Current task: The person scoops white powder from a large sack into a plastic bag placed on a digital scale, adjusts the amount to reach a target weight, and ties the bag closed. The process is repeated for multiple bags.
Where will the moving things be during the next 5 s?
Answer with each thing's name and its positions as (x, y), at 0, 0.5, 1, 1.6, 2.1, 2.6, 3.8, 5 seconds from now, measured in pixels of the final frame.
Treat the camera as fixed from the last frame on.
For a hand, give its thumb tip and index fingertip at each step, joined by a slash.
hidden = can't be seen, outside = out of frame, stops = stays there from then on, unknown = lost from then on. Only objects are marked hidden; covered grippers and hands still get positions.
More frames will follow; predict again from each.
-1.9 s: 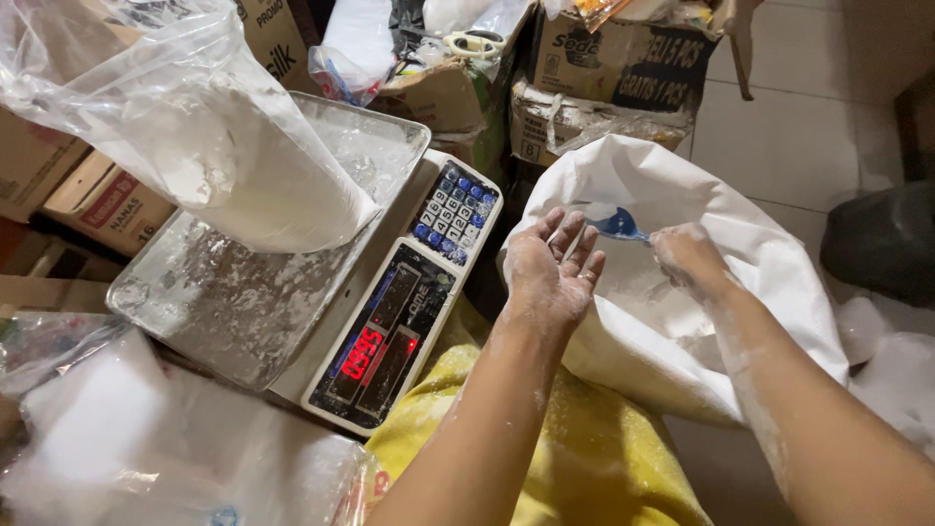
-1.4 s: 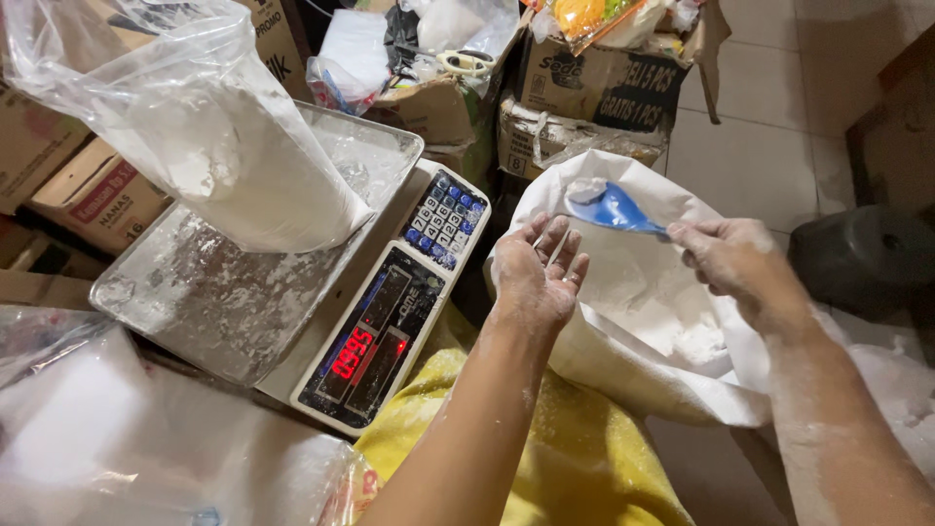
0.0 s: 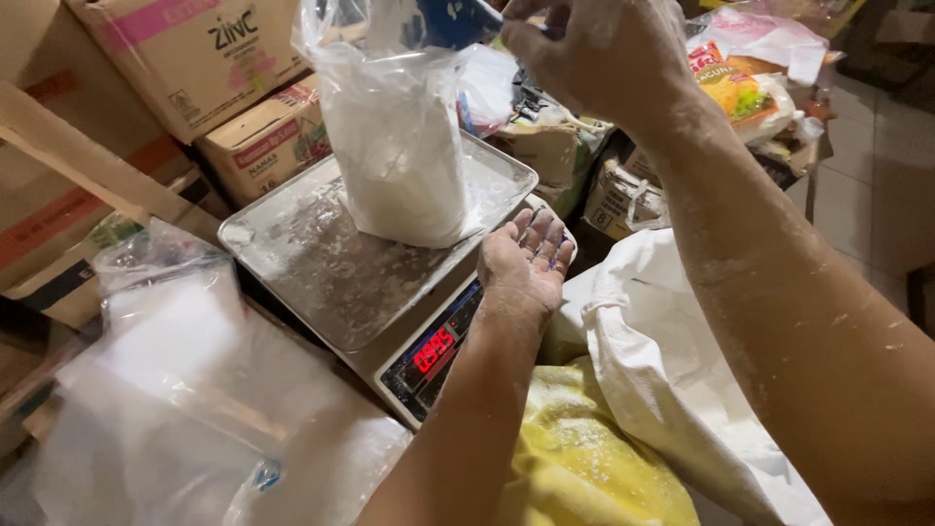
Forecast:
blue plastic scoop: (453, 19) (472, 25) (462, 22) (521, 40) (627, 171) (719, 363) hidden hidden
left hand: (508, 228)/(530, 211) (509, 230)/(530, 214) (514, 231)/(533, 216) (538, 242)/(554, 230) (587, 261)/(603, 252) (693, 297)/(710, 295) (732, 267)/(739, 282) (621, 241)/(602, 270)
right hand: (514, 45)/(522, 20) (498, 60)/(498, 22) (516, 48)/(520, 31) (583, 81)/(578, 78) (679, 235)/(669, 236) (730, 399)/(735, 403) (785, 296)/(745, 261) (636, 166)/(627, 205)

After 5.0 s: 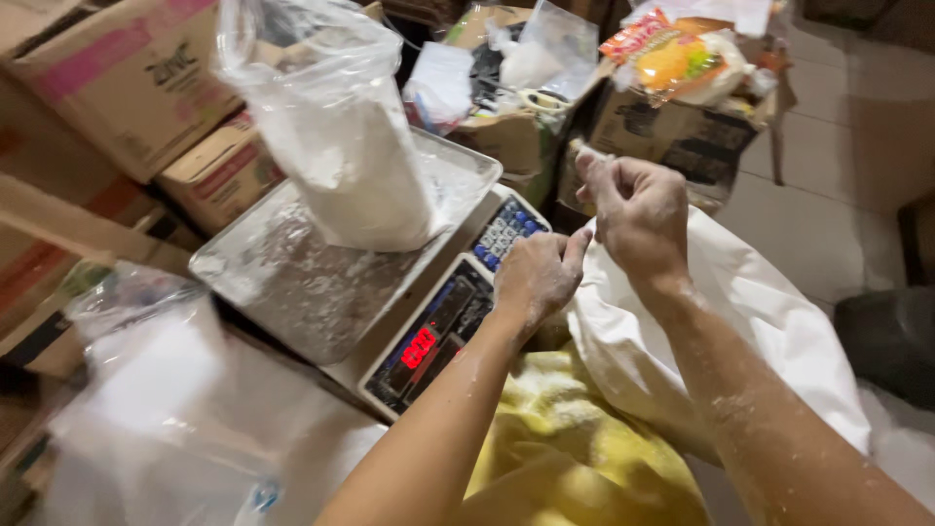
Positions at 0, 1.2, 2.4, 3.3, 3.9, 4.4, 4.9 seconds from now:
clear plastic bag of white powder: (339, 146) (342, 153) (338, 164) (362, 175) (346, 171) (341, 161) (346, 175)
left hand: (585, 228)/(573, 258) (268, 45)/(267, 54) (332, 58)/(315, 34) (359, 95)/(344, 75) outside/(362, 33) (352, 93)/outside (337, 64)/(378, 100)
right hand: (583, 153)/(582, 193) (362, 9)/(348, 4) (308, 130)/(290, 59) (336, 59)/(338, 62) (332, 140)/(305, 80) (343, 23)/(334, 40) (299, 2)/outside

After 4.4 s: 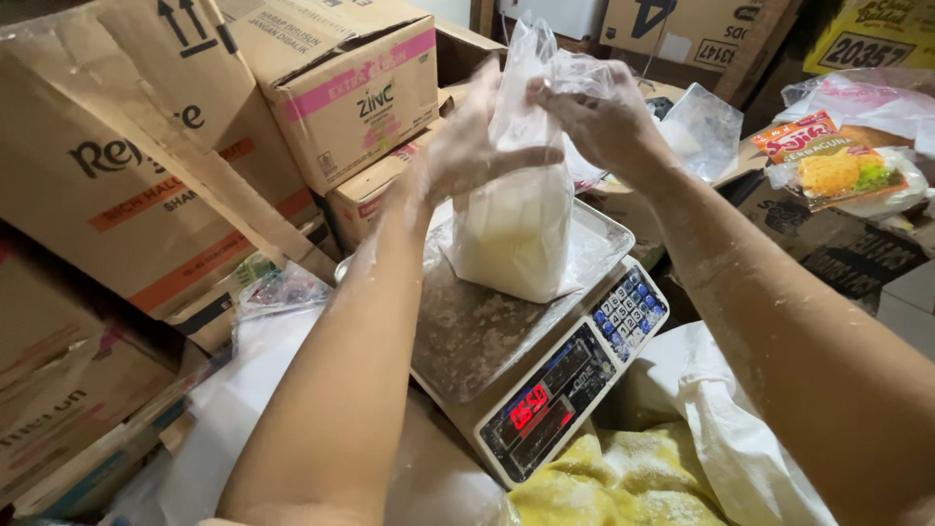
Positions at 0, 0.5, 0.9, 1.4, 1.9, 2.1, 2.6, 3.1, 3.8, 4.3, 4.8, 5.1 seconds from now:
clear plastic bag of white powder: (514, 207) (517, 221) (515, 224) (523, 229) (487, 208) (498, 203) (503, 208) (523, 226) (526, 239) (591, 280) (692, 202) (559, 228)
left hand: (569, 156)/(529, 58) (542, 122)/(556, 155) (532, 134)/(539, 153) (542, 137)/(522, 159) (535, 175)/(528, 172) (537, 191)/(540, 179) (541, 196)/(542, 183) (533, 141)/(543, 177) (547, 192)/(542, 201) (645, 129)/(654, 121) (619, 118)/(622, 122) (575, 154)/(574, 152)
right hand: (553, 85)/(535, 96) (541, 67)/(537, 27) (514, 127)/(515, 152) (545, 98)/(528, 102) (536, 166)/(521, 174) (538, 199)/(524, 211) (556, 164)/(544, 194) (594, 29)/(594, 27) (593, 199)/(600, 213) (649, 161)/(610, 154) (595, 167)/(576, 181) (585, 158)/(574, 166)

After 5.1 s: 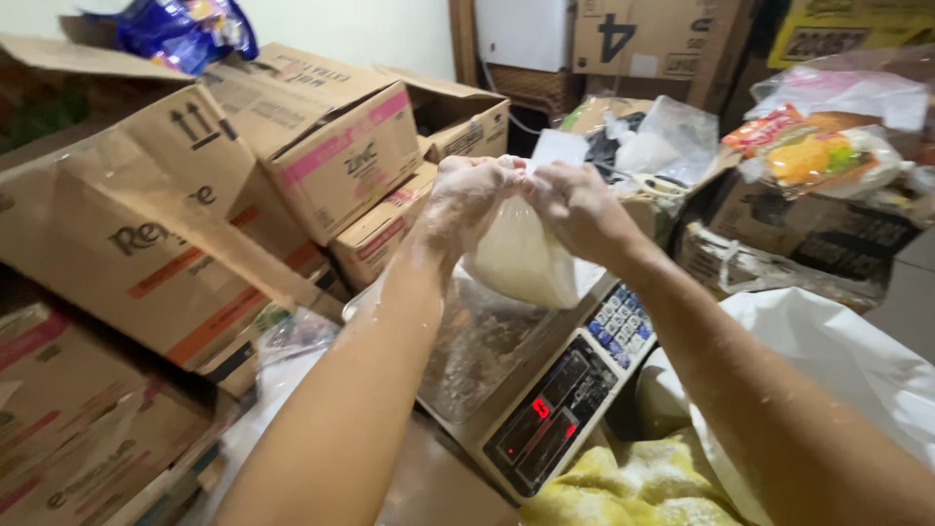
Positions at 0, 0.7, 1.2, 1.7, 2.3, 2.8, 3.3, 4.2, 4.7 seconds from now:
clear plastic bag of white powder: (523, 248) (501, 274) (497, 274) (506, 278) (498, 278) (497, 273) (498, 270) (508, 267) (500, 263)
left hand: (526, 182)/(526, 179) (481, 198)/(481, 190) (474, 193)/(465, 185) (474, 199)/(448, 174) (474, 189)/(429, 164) (469, 198)/(453, 185) (495, 204)/(486, 199) (497, 158)/(497, 158) (495, 189)/(499, 167)
right hand: (532, 184)/(526, 192) (488, 204)/(480, 188) (483, 194)/(486, 187) (492, 196)/(535, 173) (482, 185)/(524, 168) (494, 209)/(501, 192) (507, 196)/(539, 164) (516, 176)/(511, 171) (504, 169)/(500, 182)

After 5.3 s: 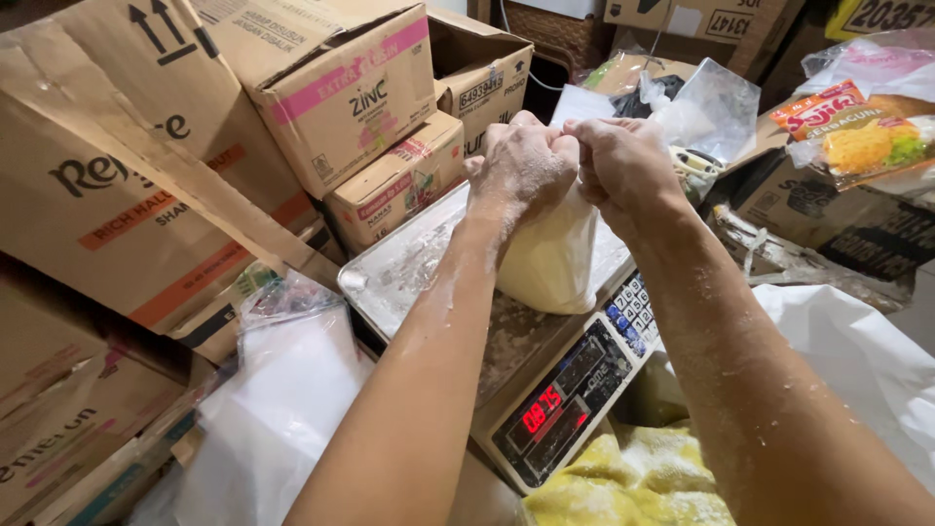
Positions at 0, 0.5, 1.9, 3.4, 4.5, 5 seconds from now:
clear plastic bag of white powder: (549, 245) (545, 241) (556, 222) outside hidden hidden
left hand: (565, 141)/(568, 154) (541, 154)/(552, 172) (457, 180)/(475, 188) outside outside outside
right hand: (572, 122)/(577, 147) (582, 88)/(593, 117) (560, 118)/(594, 130) outside outside outside

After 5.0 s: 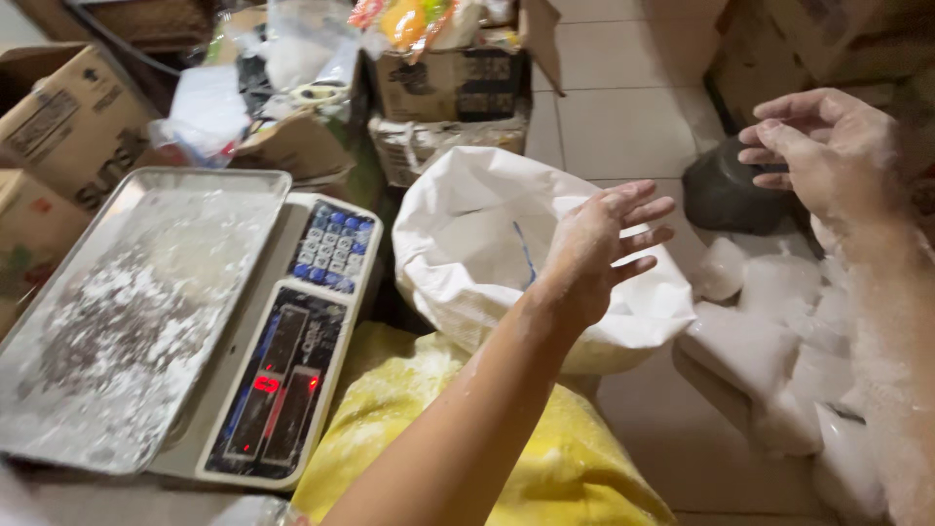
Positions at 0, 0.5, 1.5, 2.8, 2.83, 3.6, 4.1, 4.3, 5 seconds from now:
left hand: (629, 195)/(650, 187) (382, 234)/(403, 222) outside outside outside outside outside outside outside
right hand: (767, 123)/(764, 114) (463, 183)/(455, 175) outside outside outside outside outside outside (22, 514)/(57, 508)

